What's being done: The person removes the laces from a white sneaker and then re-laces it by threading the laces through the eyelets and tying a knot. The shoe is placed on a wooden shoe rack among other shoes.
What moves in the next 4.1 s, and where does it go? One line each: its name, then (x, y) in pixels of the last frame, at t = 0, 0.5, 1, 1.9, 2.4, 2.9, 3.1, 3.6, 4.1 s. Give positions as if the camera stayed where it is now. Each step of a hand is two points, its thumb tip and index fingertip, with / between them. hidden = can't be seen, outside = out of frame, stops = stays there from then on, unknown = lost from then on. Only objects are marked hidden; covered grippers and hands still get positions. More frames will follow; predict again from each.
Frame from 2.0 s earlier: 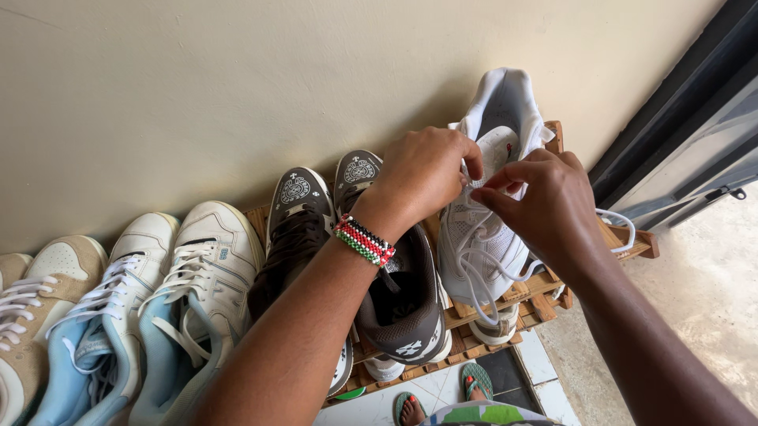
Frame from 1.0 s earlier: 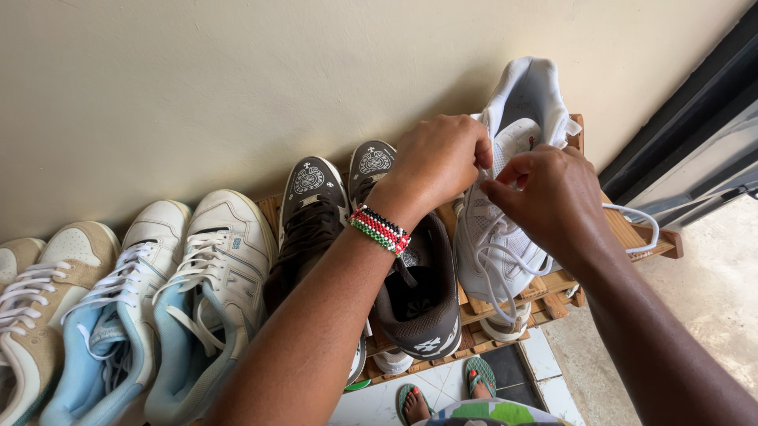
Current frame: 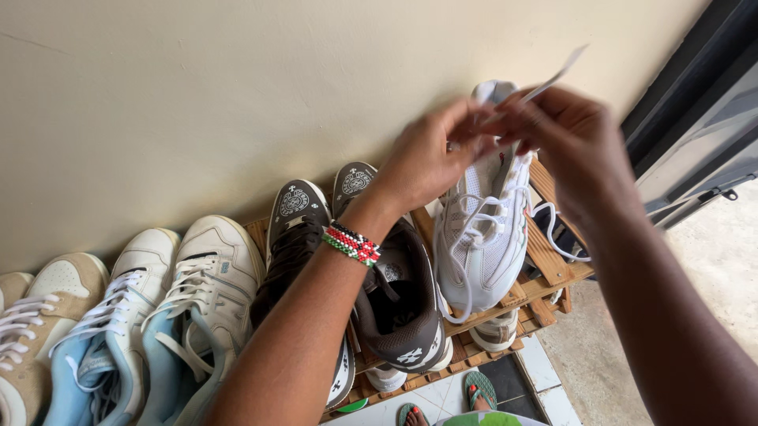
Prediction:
white shoelace: (480, 195) (482, 152) (498, 156) (505, 186) (495, 176) (492, 176) (516, 165) (502, 171) (499, 180)
left hand: (491, 143)/(494, 129) (454, 63)/(472, 59) (494, 129)/(489, 117) (502, 134)/(517, 113) (456, 93)/(457, 103) (371, 76)/(342, 43) (513, 147)/(511, 120) (517, 140)/(519, 126) (517, 148)/(516, 137)
right hand: (513, 112)/(504, 115) (481, 169)/(473, 175) (558, 94)/(553, 81) (534, 167)/(530, 159) (521, 166)/(532, 156) (559, 135)/(556, 130) (539, 139)/(537, 129) (528, 146)/(528, 144) (532, 142)/(531, 143)

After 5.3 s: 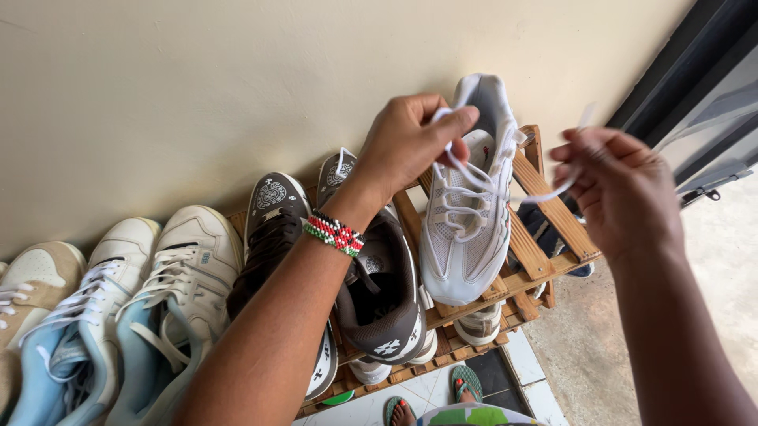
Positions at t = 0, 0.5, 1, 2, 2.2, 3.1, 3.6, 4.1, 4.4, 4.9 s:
white mesh sneaker: (471, 195) (471, 195) (471, 195) (463, 190) (460, 188) (478, 208) (478, 208) (478, 208) (478, 208) (451, 212)
white shoelace: (474, 183) (458, 196) (464, 201) (475, 207) (473, 207) (481, 116) (504, 140) (460, 149) (479, 151) (469, 172)
left hand: (470, 111)/(455, 141) (439, 115)/(435, 125) (455, 163)/(491, 142) (489, 159)/(488, 158) (494, 137)/(483, 140) (447, 21)/(464, 22) (426, 173)/(415, 164) (396, 24)/(411, 52) (489, 41)/(508, 42) (446, 142)/(447, 143)
right hand: (587, 137)/(572, 143) (497, 200)/(502, 201) (491, 183)/(490, 193) (485, 170)/(491, 172) (485, 162)/(493, 160) (489, 122)/(478, 112) (548, 21)/(529, 18) (478, 113)/(473, 107) (483, 87)/(465, 86) (533, 85)/(522, 64)

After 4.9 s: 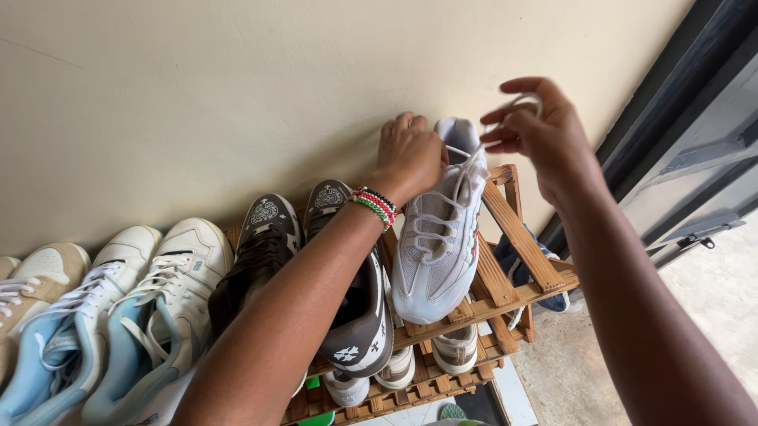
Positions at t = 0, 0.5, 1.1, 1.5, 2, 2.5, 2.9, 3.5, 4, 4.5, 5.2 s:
white shoelace: (456, 189) (447, 199) (441, 201) (444, 195) (459, 174) (450, 200) (449, 212) (456, 202) (455, 195) (457, 185) (435, 197)
left hand: (437, 164)/(438, 165) (432, 158)/(421, 166) (411, 170)/(404, 152) (390, 191)/(385, 178) (385, 126)/(387, 132) (434, 157)/(445, 144) (449, 156)/(443, 156) (397, 160)/(396, 156) (426, 150)/(406, 178) (393, 137)/(403, 138) (389, 181)/(383, 170)
right hand: (508, 115)/(499, 98) (469, 178)/(478, 148) (455, 170)/(453, 144) (455, 134)/(452, 119) (475, 126)/(475, 103) (504, 145)/(507, 138) (468, 203)/(470, 189) (499, 170)/(500, 168) (500, 140)/(487, 142) (461, 103)/(473, 97) (455, 133)/(423, 136)

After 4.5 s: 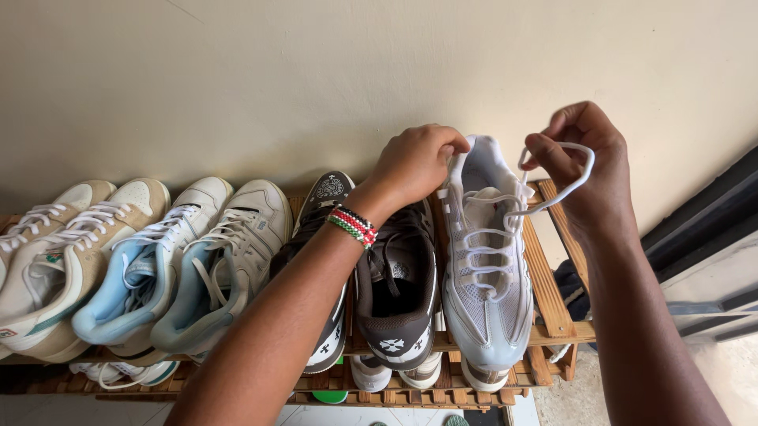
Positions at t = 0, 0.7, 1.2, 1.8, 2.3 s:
white mesh sneaker: (486, 253) (481, 250) (442, 227) stops
white shoelace: (503, 217) (479, 222) (434, 203) stops
left hand: (453, 151)/(463, 154) (437, 193)/(435, 181) (403, 227)/(394, 211) (316, 255)/(305, 234) (290, 274)/(280, 228)
right hand: (531, 134)/(546, 131) (517, 162)/(483, 158) (468, 198)/(457, 187) (365, 221)/(359, 203) (338, 222)/(334, 209)

